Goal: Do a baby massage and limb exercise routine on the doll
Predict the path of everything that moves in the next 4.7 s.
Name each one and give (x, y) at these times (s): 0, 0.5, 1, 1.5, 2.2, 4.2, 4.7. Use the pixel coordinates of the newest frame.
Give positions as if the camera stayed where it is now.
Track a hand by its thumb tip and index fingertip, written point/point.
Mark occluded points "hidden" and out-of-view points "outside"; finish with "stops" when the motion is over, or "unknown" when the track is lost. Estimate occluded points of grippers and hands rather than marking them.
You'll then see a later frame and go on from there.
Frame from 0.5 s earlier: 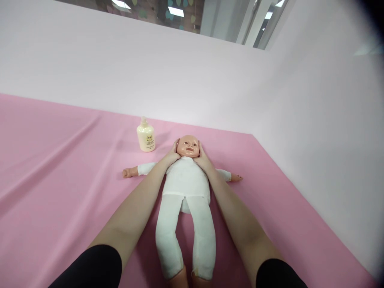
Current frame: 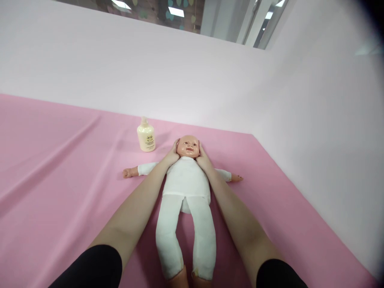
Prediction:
baby doll in white outfit: (187, 188) (186, 188) (187, 188) (186, 187) (187, 186) (185, 199) (184, 201)
left hand: (180, 137)/(185, 140) (182, 140)/(184, 141) (182, 155)/(184, 136) (183, 155)/(183, 136) (136, 121)/(143, 118) (204, 179)/(208, 176) (195, 176)/(200, 168)
right hand: (193, 157)/(199, 141) (193, 157)/(200, 142) (192, 158)/(199, 140) (197, 147)/(199, 138) (198, 150)/(201, 143) (167, 196)/(163, 189) (177, 211)/(168, 197)

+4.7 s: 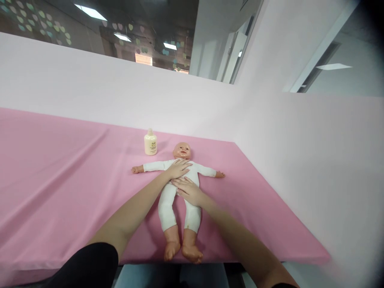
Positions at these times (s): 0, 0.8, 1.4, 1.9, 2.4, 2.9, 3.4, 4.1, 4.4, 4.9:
left hand: (189, 170)/(192, 165) (182, 176)/(183, 166) (183, 176)/(184, 166) (181, 173)/(183, 164) (182, 172)/(183, 163) (183, 172)/(188, 169) (181, 171)/(184, 164) (185, 178)/(189, 182) (183, 175)/(182, 183) (180, 169)/(186, 165)
right hand: (177, 189)/(171, 182) (181, 177)/(185, 167) (179, 170)/(176, 163) (182, 169)/(185, 161) (180, 176)/(180, 164) (176, 181)/(170, 178) (182, 171)/(184, 181) (183, 167)/(181, 161) (184, 170)/(188, 164) (175, 180)/(170, 174)

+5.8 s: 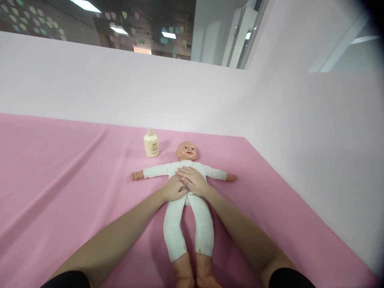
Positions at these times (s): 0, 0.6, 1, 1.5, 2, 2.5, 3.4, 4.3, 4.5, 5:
left hand: (189, 189)/(194, 189) (184, 176)/(189, 180) (184, 175)/(191, 172) (183, 175)/(182, 163) (188, 183)/(194, 180) (182, 174)/(186, 166) (188, 186)/(194, 182) (183, 173)/(188, 168) (183, 173)/(188, 168) (182, 173)/(183, 164)
right hand: (182, 178)/(175, 173) (188, 180)/(195, 170) (179, 191)/(172, 186) (183, 183)/(181, 188) (184, 174)/(180, 168) (184, 180)/(190, 168) (183, 181)/(177, 174) (183, 182)/(181, 174) (183, 181)/(183, 191) (181, 182)/(178, 170)

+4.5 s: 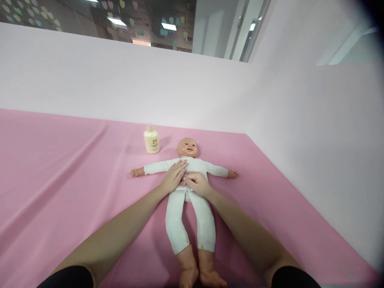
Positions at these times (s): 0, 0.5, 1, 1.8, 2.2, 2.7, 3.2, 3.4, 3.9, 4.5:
left hand: (184, 169)/(189, 164) (183, 170)/(183, 160) (180, 168)/(179, 160) (165, 165)/(163, 162) (172, 166)/(172, 162) (174, 168)/(175, 162) (174, 167)/(175, 161) (174, 168)/(176, 161) (189, 182)/(193, 171) (217, 256)/(227, 237)
right hand: (184, 178)/(184, 187) (182, 179)/(178, 166) (194, 166)/(195, 158) (209, 164)/(212, 166) (206, 163)/(205, 164) (172, 195)/(169, 184) (159, 234)/(158, 225) (168, 207)/(165, 203) (197, 166)/(193, 159) (198, 165)/(194, 159)

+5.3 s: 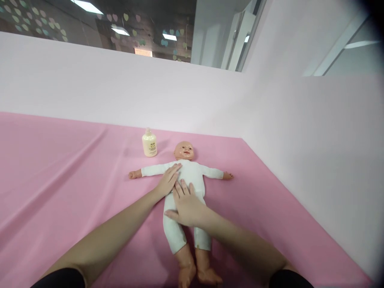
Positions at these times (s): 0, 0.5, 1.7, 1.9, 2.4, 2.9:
left hand: (177, 172)/(182, 166) (179, 173)/(180, 165) (165, 169)/(162, 166) (166, 170)/(163, 166) stops
right hand: (165, 213)/(170, 187) (174, 201)/(166, 196) (211, 167)/(212, 170) (202, 169)/(202, 167) (173, 204)/(166, 190) (165, 220)/(159, 206)

